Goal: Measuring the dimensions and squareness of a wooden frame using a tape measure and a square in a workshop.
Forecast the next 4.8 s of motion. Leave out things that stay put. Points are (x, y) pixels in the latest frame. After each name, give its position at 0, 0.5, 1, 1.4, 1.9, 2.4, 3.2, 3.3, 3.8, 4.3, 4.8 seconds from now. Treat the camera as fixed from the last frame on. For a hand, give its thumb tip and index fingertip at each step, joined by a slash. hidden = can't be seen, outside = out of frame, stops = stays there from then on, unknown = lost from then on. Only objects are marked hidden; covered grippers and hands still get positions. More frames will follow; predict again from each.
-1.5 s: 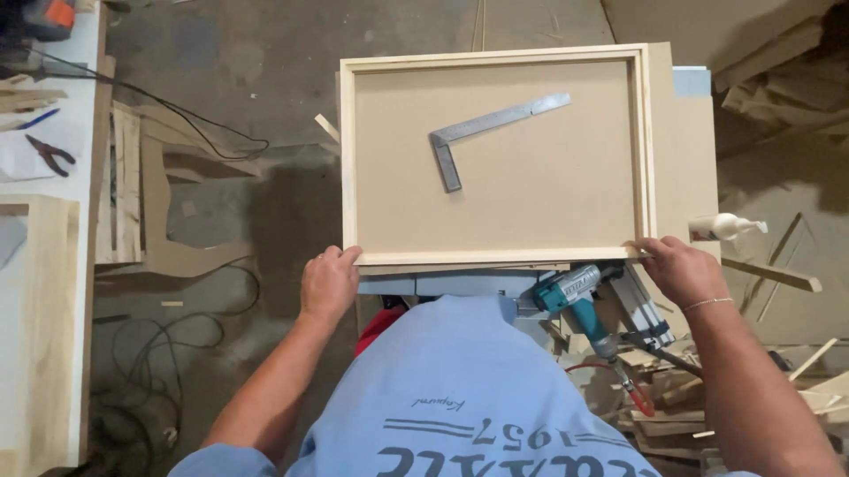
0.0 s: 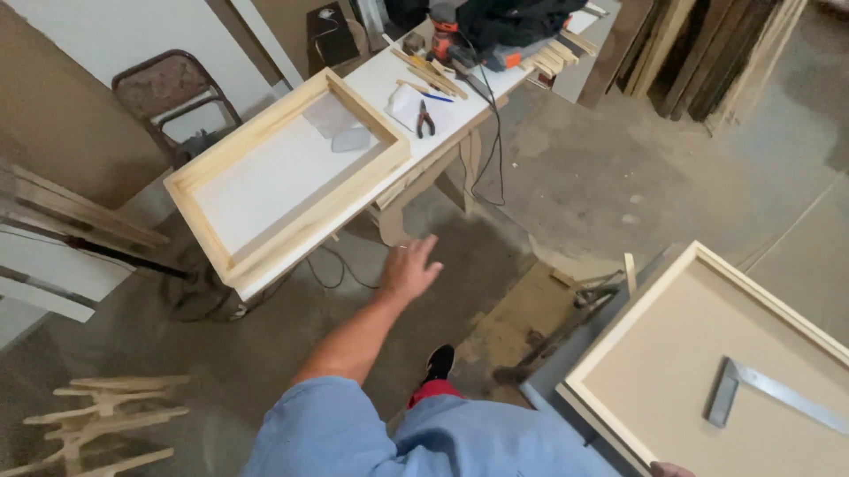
thin rectangular wooden frame: (287, 175) (293, 185) (271, 153) (221, 14) (599, 169) outside outside (792, 383) (718, 417) (714, 413) (759, 439)
yellow and black tape measure: hidden hidden hidden (599, 427) outside outside outside outside outside outside outside
left hand: (437, 269)/(432, 240) (314, 219)/(307, 217) (245, 131)/(247, 136) outside (638, 112)/(605, 99) outside outside outside (838, 359)/(828, 342) (831, 356)/(838, 339) (587, 377)/(585, 340)

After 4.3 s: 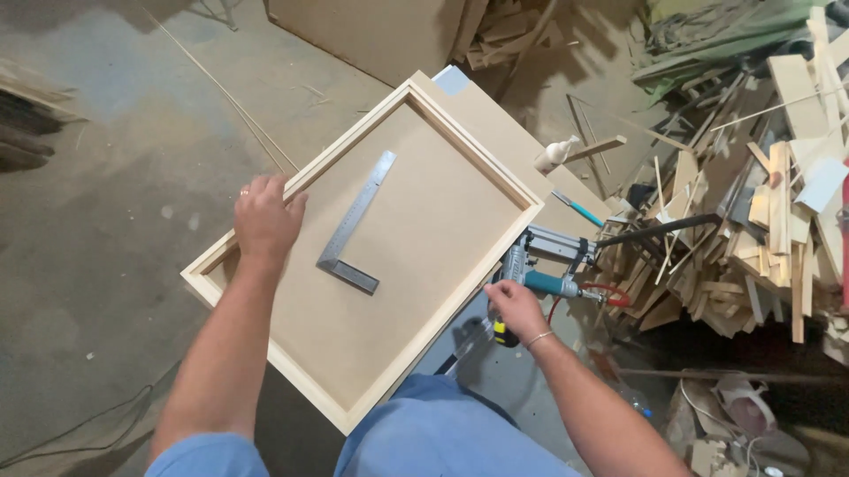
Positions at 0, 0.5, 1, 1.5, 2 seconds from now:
thin rectangular wooden frame: (369, 249) (383, 241) (387, 240) (373, 241) (372, 250)
yellow and black tape measure: (504, 331) (567, 237) (560, 235) (552, 229) (549, 230)
left hand: (302, 196)/(286, 185) (331, 412)/(292, 408) (358, 416)/(327, 423) (353, 421)/(330, 422) (352, 422)/(331, 423)
right hand: (486, 285)/(490, 295) (539, 204)/(543, 196) (538, 204)/(534, 210) (530, 202)/(528, 199) (528, 206)/(528, 202)

